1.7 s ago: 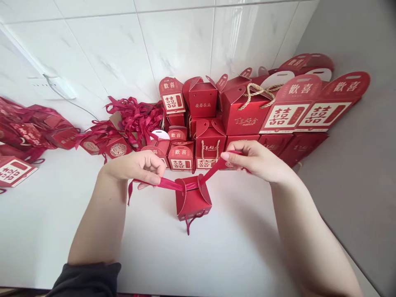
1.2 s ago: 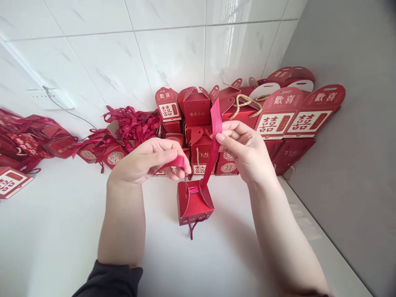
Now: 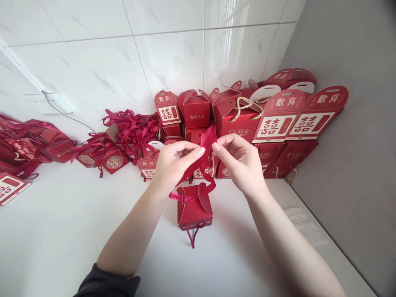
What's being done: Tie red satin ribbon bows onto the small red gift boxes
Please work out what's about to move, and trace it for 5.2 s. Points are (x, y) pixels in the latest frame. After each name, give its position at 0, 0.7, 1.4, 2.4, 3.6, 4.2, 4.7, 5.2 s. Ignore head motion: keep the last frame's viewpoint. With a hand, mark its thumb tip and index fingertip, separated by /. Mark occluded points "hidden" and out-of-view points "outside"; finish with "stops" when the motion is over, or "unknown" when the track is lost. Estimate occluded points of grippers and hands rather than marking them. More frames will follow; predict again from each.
small red gift box: (194, 207) (194, 207) (194, 207) (201, 209) (216, 211) (217, 207) (217, 209) (218, 212)
red satin ribbon: (204, 153) (208, 155) (208, 157) (218, 157) (215, 160) (242, 159) (230, 159) (213, 169)
left hand: (207, 150)/(204, 151) (210, 154)/(208, 161) (211, 154)/(208, 162) (204, 227)/(214, 180) (219, 210)/(221, 201) (222, 204)/(221, 202) (223, 206)/(222, 202) (223, 209)/(221, 209)
right hand: (215, 143)/(216, 148) (216, 144)/(217, 150) (211, 149)/(216, 154) (226, 153)/(230, 156) (221, 167)/(225, 171) (251, 150)/(255, 152) (237, 150)/(243, 155) (226, 176)/(223, 185)

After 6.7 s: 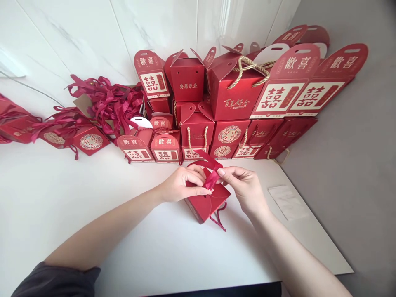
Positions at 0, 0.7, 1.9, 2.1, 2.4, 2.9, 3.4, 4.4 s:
small red gift box: (207, 196) (207, 197) (207, 196) (208, 192) (206, 196) (201, 205) (199, 206) (205, 210)
red satin ribbon: (211, 175) (213, 174) (224, 179) (206, 207) (199, 199) (177, 205) (199, 199) (207, 203)
left hand: (211, 195)/(211, 197) (212, 195)/(211, 197) (211, 190)/(213, 196) (211, 186)/(207, 200) (210, 189)/(206, 201) (208, 197)/(200, 201) (204, 205)/(190, 209) (194, 199)/(200, 202)
right hand: (221, 169)/(217, 178) (220, 165)/(217, 176) (230, 175)/(227, 182) (195, 216)/(185, 216) (164, 228)/(165, 228) (196, 189)/(194, 183) (206, 195)/(213, 194) (207, 190)/(200, 193)

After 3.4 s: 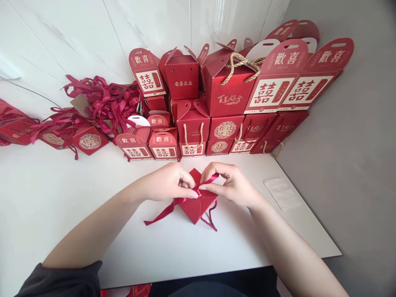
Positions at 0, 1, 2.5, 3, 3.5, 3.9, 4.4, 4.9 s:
small red gift box: (196, 198) (202, 202) (205, 188) stops
red satin ribbon: (196, 191) (204, 195) (206, 195) (207, 195) (207, 197) (207, 197) (207, 196) (208, 194)
left hand: (200, 197)/(187, 201) (191, 193)/(197, 195) (200, 185)/(202, 188) stops
right hand: (202, 187)/(209, 187) (203, 183)/(196, 186) (216, 182)/(211, 180) (214, 185)/(216, 186) (216, 174)/(213, 177) (216, 180)/(215, 180) (214, 186)/(215, 185) (216, 190)/(216, 188)

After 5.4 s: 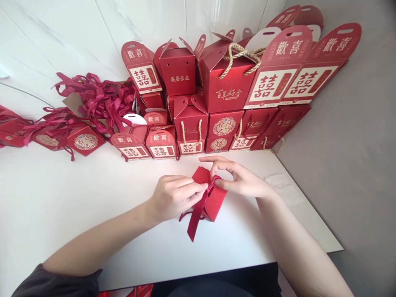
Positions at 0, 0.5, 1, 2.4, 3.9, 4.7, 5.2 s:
small red gift box: (207, 194) (206, 193) (207, 194) (204, 194) (201, 195) (197, 185) (197, 184)
red satin ribbon: (206, 193) (213, 185) (232, 184) (207, 188) (198, 191) (197, 178) (197, 176)
left hand: (201, 186)/(202, 190) (203, 186)/(202, 190) (202, 186)/(204, 191) (197, 190)/(186, 193) (197, 194)/(181, 198) (193, 181)/(177, 192) (190, 178)/(175, 188)
right hand: (215, 182)/(215, 183) (222, 182)/(240, 188) (256, 157)/(259, 169) (221, 186)/(234, 188) (208, 176)/(214, 181) (210, 172)/(220, 181) (210, 169)/(217, 179)

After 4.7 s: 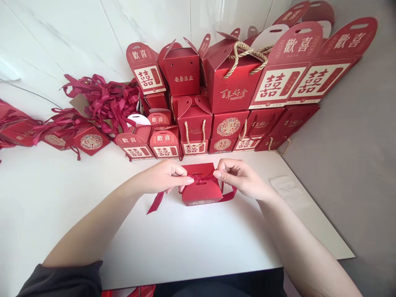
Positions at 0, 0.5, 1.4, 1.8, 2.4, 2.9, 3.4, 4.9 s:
red satin ribbon: (200, 178) (200, 176) (197, 178) (199, 178) (193, 183) (196, 178) (193, 181) (193, 184)
left hand: (196, 181)/(180, 192) (193, 179)/(178, 188) (181, 184)/(182, 186) (193, 178)/(192, 182) (198, 182)/(201, 179) (199, 185)/(205, 175) (199, 186)/(203, 178) (195, 182)/(188, 177)
right hand: (214, 172)/(223, 181) (214, 170)/(221, 180) (213, 174)/(221, 184) (214, 174)/(223, 183) (217, 178)/(220, 188) (207, 177)/(199, 176) (203, 178)/(196, 184) (201, 182)/(197, 185)

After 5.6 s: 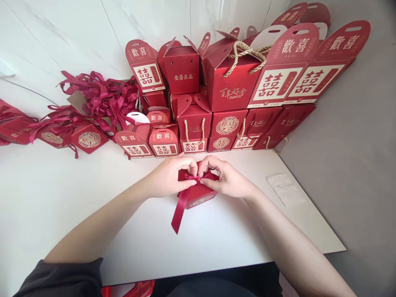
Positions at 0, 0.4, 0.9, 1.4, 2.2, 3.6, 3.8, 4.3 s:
left hand: (196, 182)/(195, 179) (191, 176)/(195, 178) (192, 176)/(193, 182) (190, 175)/(184, 175) (178, 181)/(178, 187) (183, 183)/(190, 179) (180, 180)/(183, 181) (186, 183)/(184, 184)
right hand: (201, 181)/(202, 177) (201, 182)/(202, 180) (198, 179)/(194, 176) (200, 179)/(198, 177) (213, 174)/(214, 176) (204, 189)/(201, 191) (206, 182)/(203, 179) (203, 185)/(196, 177)

